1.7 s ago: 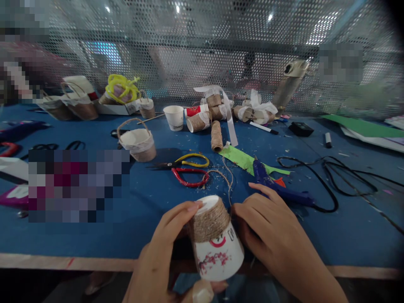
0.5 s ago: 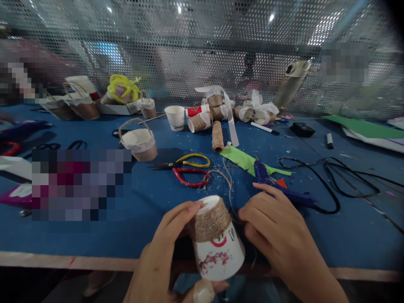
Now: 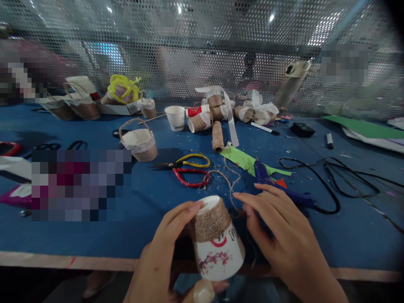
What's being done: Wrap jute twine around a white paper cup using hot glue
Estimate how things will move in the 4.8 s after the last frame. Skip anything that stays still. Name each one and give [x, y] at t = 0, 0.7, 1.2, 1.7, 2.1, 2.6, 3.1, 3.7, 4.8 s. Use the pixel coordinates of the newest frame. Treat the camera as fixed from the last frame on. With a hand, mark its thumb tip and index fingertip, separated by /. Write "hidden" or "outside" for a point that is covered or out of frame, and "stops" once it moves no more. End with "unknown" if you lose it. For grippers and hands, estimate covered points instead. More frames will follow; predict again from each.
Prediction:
white paper cup wrapped in twine: [217, 238] [216, 238] [215, 237] [212, 230] [213, 232] [214, 235] [210, 232] [217, 237] [220, 243]
loose jute twine strand: [232, 193] [242, 193] [243, 195] [243, 196] [245, 197] [242, 195] [211, 186] [221, 183] [224, 189]
left hand: [219, 273]/[197, 208] [219, 268]/[198, 208] [219, 268]/[196, 209] [207, 254]/[194, 212] [216, 259]/[195, 212] [222, 265]/[195, 207] [218, 265]/[191, 205] [221, 269]/[199, 207] [220, 278]/[202, 206]
right hand: [248, 209]/[232, 201] [257, 206]/[244, 203] [257, 207]/[247, 212] [256, 209]/[250, 220] [257, 209]/[254, 227] [249, 210]/[242, 217] [252, 234]/[225, 209] [248, 232]/[216, 211] [248, 235]/[221, 219]

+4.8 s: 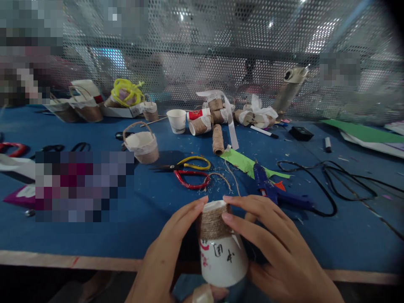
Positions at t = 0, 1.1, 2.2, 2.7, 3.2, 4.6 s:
white paper cup wrapped in twine: [220, 243] [216, 236] [213, 231] [212, 230] [211, 230] [209, 230]
blue hot glue gun: [278, 191] [288, 186] [303, 250] [303, 249] [301, 247] [298, 245]
light green paper strip: [242, 162] [255, 172] [246, 184] stops
left hand: [220, 278]/[203, 207] [215, 263]/[198, 203] [210, 254]/[195, 202] [208, 256]/[194, 203] [207, 257]/[195, 204] [211, 254]/[192, 200]
right hand: [248, 237]/[221, 220] [292, 197]/[284, 181] [274, 233]/[285, 242] [271, 215]/[291, 240] [270, 217]/[291, 237] [277, 223]/[294, 239]

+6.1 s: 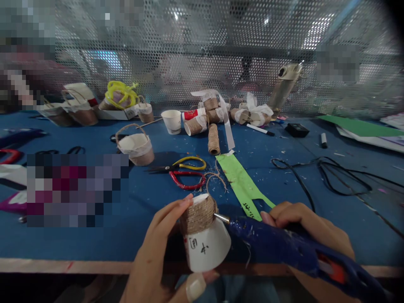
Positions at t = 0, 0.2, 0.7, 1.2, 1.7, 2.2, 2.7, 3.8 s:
blue hot glue gun: [294, 250] [293, 250] [292, 253] [289, 251] [280, 246] [279, 245] [277, 245] [274, 247]
right hand: [263, 216]/[279, 238] [263, 214]/[279, 238] [264, 216]/[277, 237] [265, 222]/[273, 235] [266, 225]/[269, 231] [267, 228]/[270, 233] [263, 230]/[266, 233] [259, 234]/[265, 235]

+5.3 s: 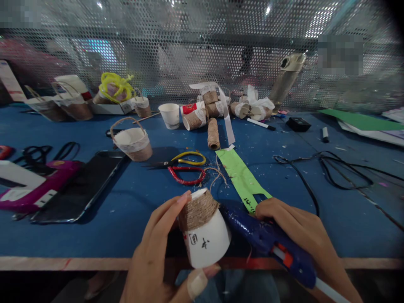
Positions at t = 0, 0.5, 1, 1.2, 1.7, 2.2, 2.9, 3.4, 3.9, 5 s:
right hand: [262, 222]/[258, 226] [261, 218]/[259, 226] [261, 221]/[258, 227] [261, 220]/[257, 225] [260, 218]/[258, 227] [260, 219]/[259, 228] [260, 220]/[259, 227] [259, 218]/[258, 227] [259, 220]/[256, 226] [256, 229]/[257, 229]

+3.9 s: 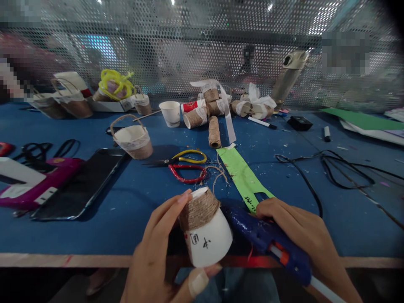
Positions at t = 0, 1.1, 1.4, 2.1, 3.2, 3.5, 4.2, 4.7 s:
blue hot glue gun: [266, 237] [263, 236] [264, 236] [263, 236] [274, 241] [282, 248] [285, 252] [285, 252]
left hand: [207, 250]/[186, 197] [205, 251]/[187, 198] [204, 253]/[185, 198] [210, 254]/[188, 200] [207, 249]/[185, 195] [228, 233]/[196, 174] [203, 247]/[184, 196] [203, 247]/[182, 195]
right hand: [260, 218]/[256, 225] [257, 228]/[258, 227] [257, 226]/[258, 227] [256, 225]/[258, 228] [268, 217]/[267, 226] [268, 218]/[270, 230] stops

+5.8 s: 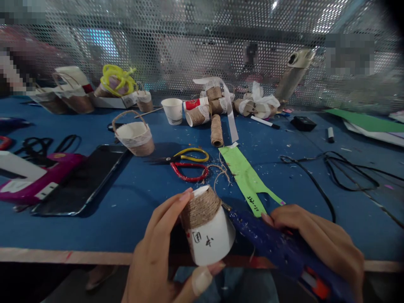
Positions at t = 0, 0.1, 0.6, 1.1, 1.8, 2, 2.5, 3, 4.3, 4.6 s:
white paper cup wrapped in twine: [207, 226] [208, 226] [207, 226] [207, 227] [208, 228] [208, 229] [209, 231] [209, 230] [210, 233] [209, 234]
blue hot glue gun: [286, 252] [286, 252] [283, 250] [281, 248] [279, 247] [277, 246] [274, 244] stops
left hand: [208, 249]/[188, 195] [208, 249]/[186, 195] [210, 250]/[188, 196] [211, 258]/[188, 198] [211, 255]/[189, 198] [213, 257]/[190, 198] [213, 257]/[189, 200] [211, 259]/[191, 200] [220, 270]/[194, 208] [218, 270]/[190, 207]
right hand: [273, 220]/[275, 234] [273, 219]/[275, 234] [268, 224]/[271, 235] [268, 223]/[268, 232] [265, 226]/[267, 231] [264, 231]/[266, 231] [263, 229]/[261, 228] [261, 230]/[260, 227] [262, 224]/[260, 227] [262, 224]/[260, 228]

